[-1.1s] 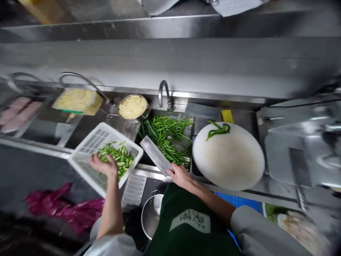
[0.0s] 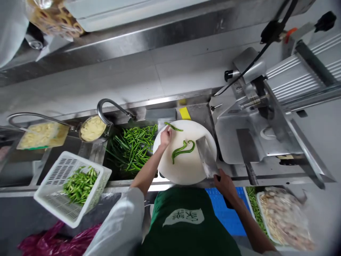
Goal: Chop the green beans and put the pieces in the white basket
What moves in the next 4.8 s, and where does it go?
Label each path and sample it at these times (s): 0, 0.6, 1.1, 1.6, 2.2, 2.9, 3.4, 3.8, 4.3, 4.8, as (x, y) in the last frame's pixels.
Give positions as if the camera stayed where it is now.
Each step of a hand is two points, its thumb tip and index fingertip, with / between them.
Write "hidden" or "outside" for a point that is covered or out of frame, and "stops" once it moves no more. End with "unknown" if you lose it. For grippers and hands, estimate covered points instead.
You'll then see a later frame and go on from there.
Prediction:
steel cleaver: (208, 159) (208, 158) (207, 158) (208, 157) (209, 158) (209, 157) (217, 155) (188, 149) (188, 150) (188, 152)
small bunch of green beans: (181, 146) (182, 147) (176, 147) (176, 148) (182, 145) (187, 151) (188, 152) (181, 155) (180, 156) (184, 152)
left hand: (171, 131)/(171, 128) (177, 141)/(177, 138) (164, 139)/(165, 136) (163, 147)/(163, 145) (174, 143)/(172, 137) (179, 149)/(180, 143) (176, 154)/(174, 149) (175, 157)/(175, 155) (176, 157)/(176, 155) (179, 159)/(175, 148)
right hand: (215, 175)/(214, 174) (215, 174)/(215, 172) (216, 178)/(215, 167) (216, 177)/(216, 164) (217, 177)/(217, 164) (217, 174)/(218, 172) (219, 171)/(219, 175) (195, 163)/(198, 167) (195, 164)/(197, 167) (195, 167)/(199, 170)

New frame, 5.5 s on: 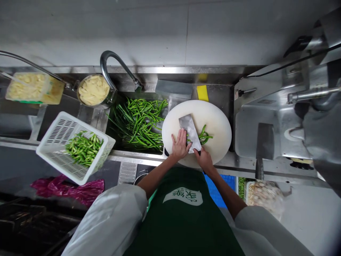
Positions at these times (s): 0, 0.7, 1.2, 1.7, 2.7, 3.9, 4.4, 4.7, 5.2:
steel cleaver: (191, 134) (207, 135) (202, 135) (197, 130) (211, 140) (227, 133) (217, 135) (217, 138) (211, 133)
small bunch of green beans: (199, 137) (192, 139) (192, 139) (193, 139) (188, 142) (193, 139) (190, 141) stops
right hand: (194, 150)/(197, 151) (210, 150)/(212, 153) (204, 150)/(206, 153) (198, 146)/(200, 148) (214, 156)/(215, 159) (225, 149)/(224, 153) (222, 152)/(222, 154) (222, 154)/(223, 157) (213, 149)/(214, 152)

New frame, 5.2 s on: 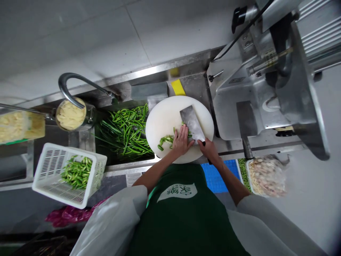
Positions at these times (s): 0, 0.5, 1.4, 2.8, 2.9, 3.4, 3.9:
steel cleaver: (193, 125) (181, 117) (201, 123) (201, 113) (209, 117) (192, 129) (155, 139)
small bunch of green beans: (174, 139) (169, 136) (173, 136) (178, 134) (176, 135) (183, 128) (146, 136)
left hand: (193, 140)/(187, 127) (183, 138)/(178, 125) (185, 135)/(184, 125) (179, 149)/(172, 132) (172, 151)/(161, 134) (194, 138)/(186, 124) (158, 141)/(149, 133)
right hand: (198, 140)/(201, 142) (185, 132)/(187, 133) (207, 137)/(208, 141) (207, 127)/(209, 131) (215, 131)/(217, 137) (198, 145)/(200, 147) (160, 155)/(164, 155)

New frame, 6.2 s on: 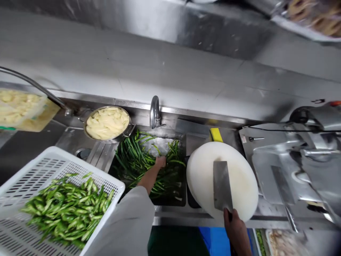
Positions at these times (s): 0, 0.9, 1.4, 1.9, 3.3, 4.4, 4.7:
steel cleaver: (223, 188) (223, 187) (223, 186) (252, 193) (257, 200) (252, 195) (253, 195)
large handful of green beans: (172, 155) (175, 160) (179, 155) (229, 173) (234, 185) (243, 184) (230, 180)
left hand: (169, 161)/(167, 158) (176, 147)/(173, 151) (174, 159)/(172, 152) (221, 173)/(222, 164) (212, 170)/(209, 173) (237, 190)/(225, 187) (226, 192)/(220, 181)
right hand: (225, 212)/(225, 216) (227, 209)/(225, 212) (227, 208)/(225, 210) (255, 215)/(252, 216) stops

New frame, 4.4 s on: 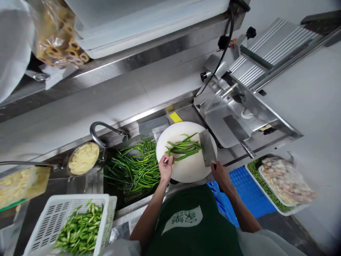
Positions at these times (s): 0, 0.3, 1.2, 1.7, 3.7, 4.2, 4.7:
large handful of green beans: (184, 147) (184, 148) (182, 154) (184, 155) (189, 151) stops
left hand: (173, 155)/(171, 157) (180, 160)/(175, 154) (171, 150)/(175, 148) (172, 155)/(174, 153) (185, 149)/(187, 150) (161, 174)/(164, 176) (144, 244)/(147, 242)

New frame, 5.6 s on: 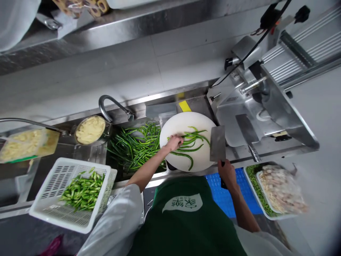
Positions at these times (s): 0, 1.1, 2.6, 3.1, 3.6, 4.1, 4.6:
curved light green bean: hidden hidden (183, 112) (178, 120) stops
left hand: (181, 142)/(183, 144) (189, 136)/(191, 137) (186, 119)/(183, 120) (185, 145)/(186, 141) (183, 142)/(179, 133) (184, 145)/(183, 142) (177, 140)/(176, 135)

